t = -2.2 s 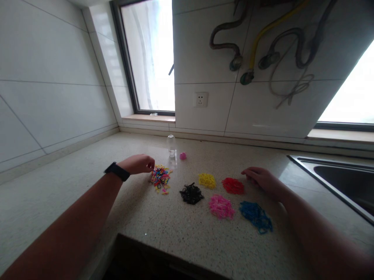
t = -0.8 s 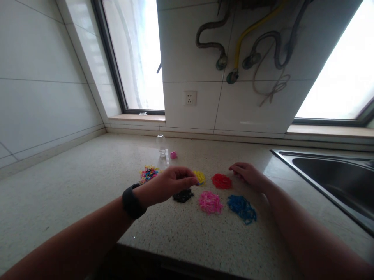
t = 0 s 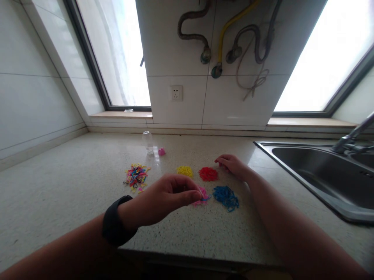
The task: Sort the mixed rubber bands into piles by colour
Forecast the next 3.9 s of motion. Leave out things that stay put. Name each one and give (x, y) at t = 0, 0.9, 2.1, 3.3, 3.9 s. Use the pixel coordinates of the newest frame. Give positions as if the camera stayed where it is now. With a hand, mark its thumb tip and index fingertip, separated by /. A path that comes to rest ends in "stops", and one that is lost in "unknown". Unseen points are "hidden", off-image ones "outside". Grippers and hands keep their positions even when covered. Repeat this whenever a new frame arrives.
blue rubber band: (206, 198) (227, 201) hidden hidden hidden
left hand: (203, 195)/(201, 201) (229, 207)/(223, 206) (235, 223)/(228, 223) (220, 272)/(227, 263) (217, 273)/(222, 267)

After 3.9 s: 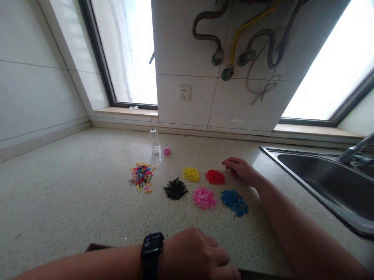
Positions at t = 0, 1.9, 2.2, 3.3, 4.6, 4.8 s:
yellow rubber band: hidden (150, 165) (164, 168) (206, 169) (194, 169) hidden
left hand: outside/(232, 276) outside outside outside outside outside
right hand: (225, 162)/(222, 166) (151, 167)/(151, 168) (165, 169)/(165, 169) (207, 170)/(207, 174) (195, 168)/(198, 171) (208, 161)/(209, 165)

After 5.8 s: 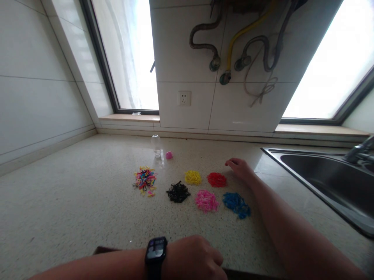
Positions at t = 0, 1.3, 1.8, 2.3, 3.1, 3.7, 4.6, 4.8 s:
pink rubber band: hidden hidden hidden hidden hidden (146, 168) (178, 165) (185, 170)
left hand: outside (146, 168)/(147, 165) (146, 168)/(146, 164) (146, 168)/(147, 164) (148, 170)/(148, 167) (148, 168)/(149, 166) (176, 165)/(175, 167) (181, 171)/(183, 171)

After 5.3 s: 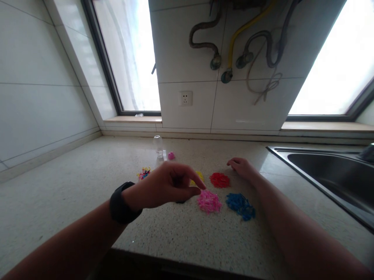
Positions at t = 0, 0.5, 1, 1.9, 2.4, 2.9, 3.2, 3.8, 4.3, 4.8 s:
left hand: (199, 195)/(203, 190) (201, 195)/(202, 193) (200, 200)/(197, 200) (197, 202)/(196, 203) (198, 205)/(196, 208) (222, 271)/(234, 265) outside outside outside outside
right hand: (230, 163)/(227, 166) (229, 163)/(227, 166) (229, 164)/(227, 167) (228, 164)/(226, 167) (229, 164)/(226, 167) (228, 164)/(226, 167) (228, 164)/(226, 167) (225, 163)/(225, 167) (176, 170)/(177, 172) (160, 176)/(160, 176)

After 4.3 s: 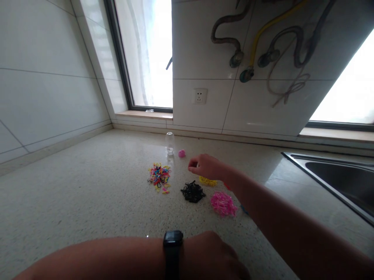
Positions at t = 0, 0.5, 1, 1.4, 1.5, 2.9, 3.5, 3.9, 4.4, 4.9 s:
red rubber band: hidden hidden (167, 172) (172, 171) (177, 170) (242, 177) (242, 179) stops
right hand: (190, 169)/(190, 171) (172, 173)/(171, 173) (168, 175)/(169, 173) (176, 172)/(176, 172) (181, 172)/(182, 172) (244, 180)/(246, 178) (243, 184)/(245, 181) (243, 185)/(245, 182) (242, 185)/(244, 183) (246, 186)/(247, 183)

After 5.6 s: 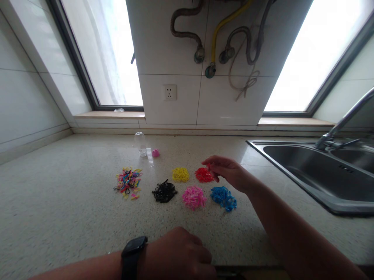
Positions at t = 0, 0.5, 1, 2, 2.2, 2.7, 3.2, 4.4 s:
right hand: (210, 167)/(203, 166) (210, 168)/(210, 167) (211, 163)/(209, 166) (203, 170)/(203, 170) (201, 171)/(203, 172) (201, 166)/(206, 171) (201, 169)/(193, 168) (200, 170)/(195, 169)

